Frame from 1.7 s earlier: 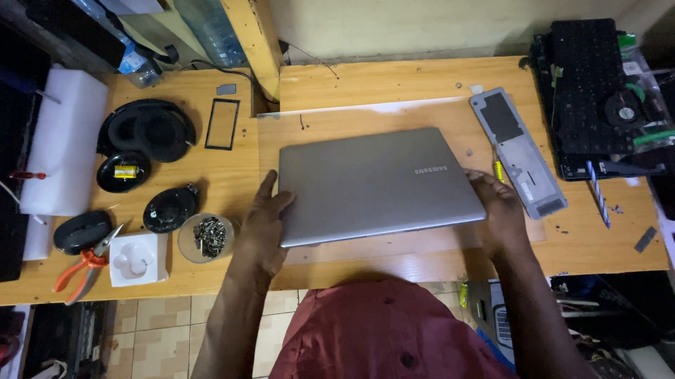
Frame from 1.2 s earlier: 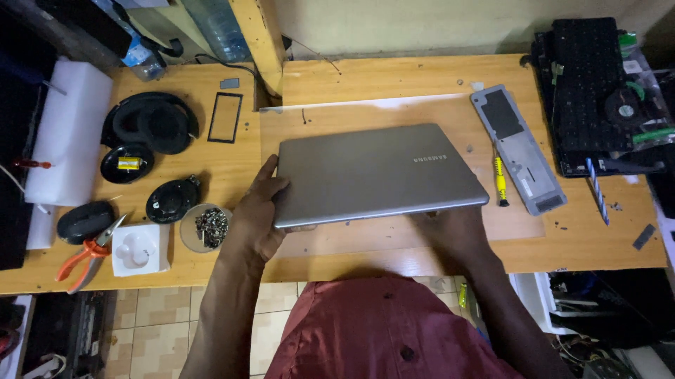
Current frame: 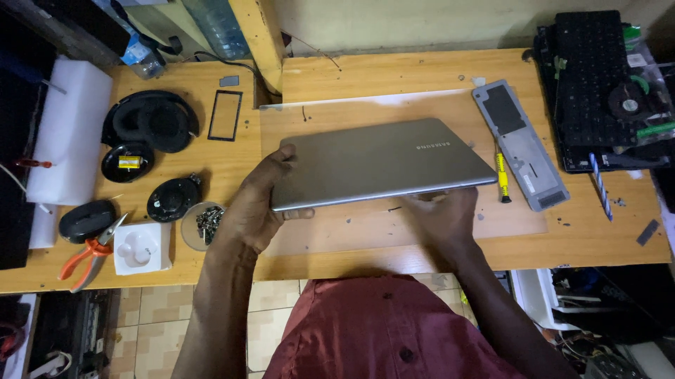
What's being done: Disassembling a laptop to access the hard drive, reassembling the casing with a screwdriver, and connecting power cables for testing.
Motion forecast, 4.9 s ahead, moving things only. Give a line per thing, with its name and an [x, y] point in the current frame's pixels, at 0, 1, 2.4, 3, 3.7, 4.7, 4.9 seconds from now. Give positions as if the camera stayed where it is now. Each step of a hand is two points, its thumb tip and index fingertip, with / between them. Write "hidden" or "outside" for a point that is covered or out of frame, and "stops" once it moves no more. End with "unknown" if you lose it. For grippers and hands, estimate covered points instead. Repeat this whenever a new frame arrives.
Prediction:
silver Samsung laptop: [378, 165] [387, 149] [364, 176] stops
teal hard drive: hidden hidden [431, 195] [415, 202] [421, 202] stops
left hand: [294, 163]/[299, 147] [326, 180]/[303, 155] [301, 129]/[280, 143] [317, 136]/[281, 146] [379, 194]/[388, 189] [379, 199]/[393, 189] [372, 203]/[370, 185]
right hand: [395, 190]/[413, 176] [446, 157]/[472, 131] [444, 161]/[455, 171] [446, 174]/[442, 198] [447, 174]/[444, 197] [449, 174]/[448, 199] [454, 173]/[451, 198]

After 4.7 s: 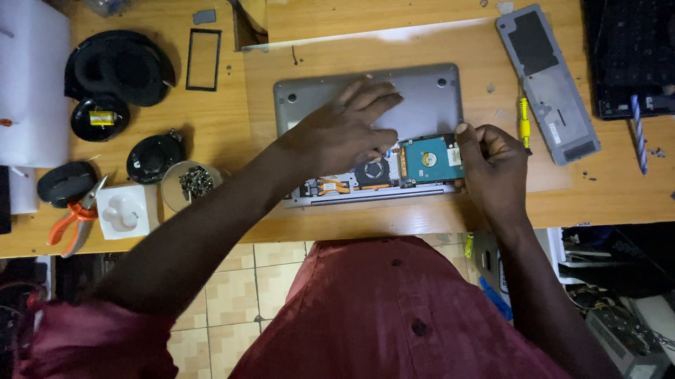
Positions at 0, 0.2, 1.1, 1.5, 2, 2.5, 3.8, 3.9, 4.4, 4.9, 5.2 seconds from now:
teal hard drive: [431, 160] [428, 159] [418, 158] stops
left hand: [380, 155]/[396, 143] [372, 160]/[369, 139] [367, 163]/[357, 152] [368, 164]/[357, 151] [368, 163]/[356, 150] [369, 163]/[355, 150] [370, 165]/[385, 154] stops
right hand: [463, 125]/[459, 155] [468, 124]/[463, 153] [451, 125]/[446, 155] [452, 123]/[447, 155] [450, 123]/[446, 155] [452, 124]/[447, 157] [451, 124]/[445, 154] [450, 124]/[445, 154] [443, 129]/[449, 137] [424, 154]/[425, 143] [404, 169]/[390, 160]

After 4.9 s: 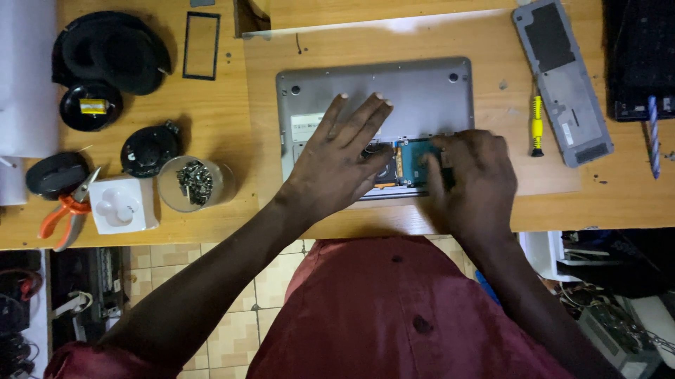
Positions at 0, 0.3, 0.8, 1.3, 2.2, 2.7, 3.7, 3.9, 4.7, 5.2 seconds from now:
left hand: [377, 173]/[391, 155] [377, 167]/[391, 150] [374, 166]/[369, 143] [374, 165]/[368, 142] [375, 167]/[370, 142] [377, 171]/[384, 153] [390, 179]/[394, 147] [392, 178]/[388, 138] [391, 175]/[387, 145] [387, 175]/[390, 146]
right hand: [434, 153]/[435, 142] [412, 168]/[398, 159] [407, 166]/[398, 159] [405, 161]/[399, 155] [397, 153]/[395, 147] [402, 148]/[401, 150] [406, 165]/[403, 155] [403, 171]/[399, 149] stops

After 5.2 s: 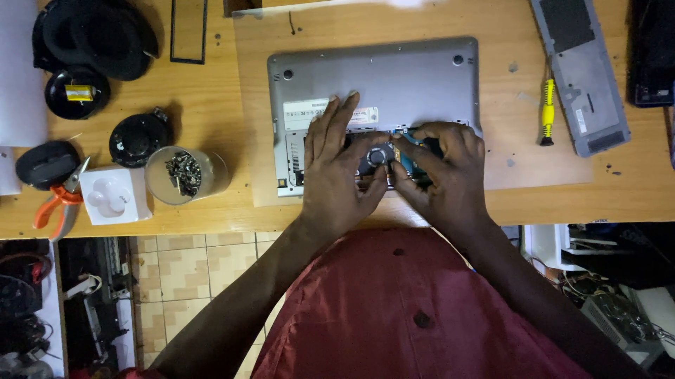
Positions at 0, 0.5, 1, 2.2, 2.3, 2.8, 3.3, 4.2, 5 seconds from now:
left hand: [384, 168]/[387, 138] [368, 135]/[373, 120] [372, 134]/[389, 137] [369, 126]/[384, 128] [371, 124]/[388, 133] [383, 133]/[388, 138] [379, 132]/[388, 135] [384, 130]/[391, 135] [373, 160]/[377, 141]
right hand: [398, 165]/[392, 138] [396, 164]/[394, 140] [400, 164]/[393, 138] [396, 159]/[395, 134] [393, 164]/[396, 136] [399, 165]/[400, 143] [399, 164]/[403, 141] [399, 166]/[411, 138] [394, 162]/[405, 131]

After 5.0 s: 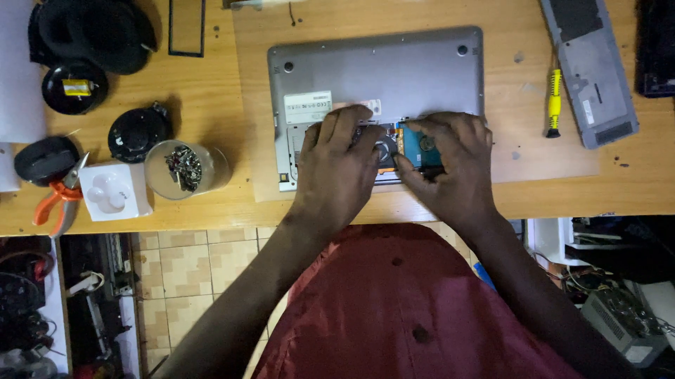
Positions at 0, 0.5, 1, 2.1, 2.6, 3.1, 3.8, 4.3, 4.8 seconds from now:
left hand: [375, 155]/[380, 135] [380, 150]/[381, 133] [381, 148]/[385, 132] [394, 156]/[387, 130] [389, 155]/[385, 142] [375, 128]/[386, 125] [394, 135]/[400, 134] [385, 115]/[396, 116] [381, 127]/[376, 120]
right hand: [398, 156]/[408, 124] [400, 156]/[398, 138] [401, 154]/[397, 133] [401, 155]/[399, 132] [404, 156]/[402, 137] [398, 155]/[398, 134] [399, 159]/[402, 135] [399, 159]/[400, 134] [396, 160]/[396, 134]

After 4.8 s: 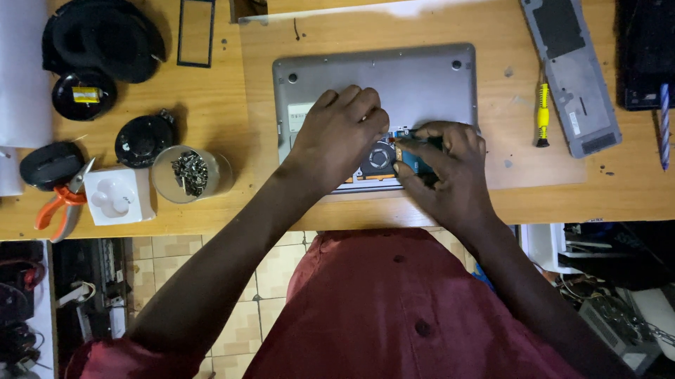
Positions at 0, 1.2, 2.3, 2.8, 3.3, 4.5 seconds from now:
left hand: [382, 135]/[377, 128] [393, 164]/[388, 146] [398, 162]/[393, 142] [400, 163]/[393, 143] [403, 164]/[394, 144] [387, 137]/[385, 132]
right hand: [397, 166]/[397, 142] [401, 164]/[400, 143] [407, 167]/[398, 140] [408, 170]/[396, 138] [412, 168]/[399, 143] [399, 165]/[399, 144]

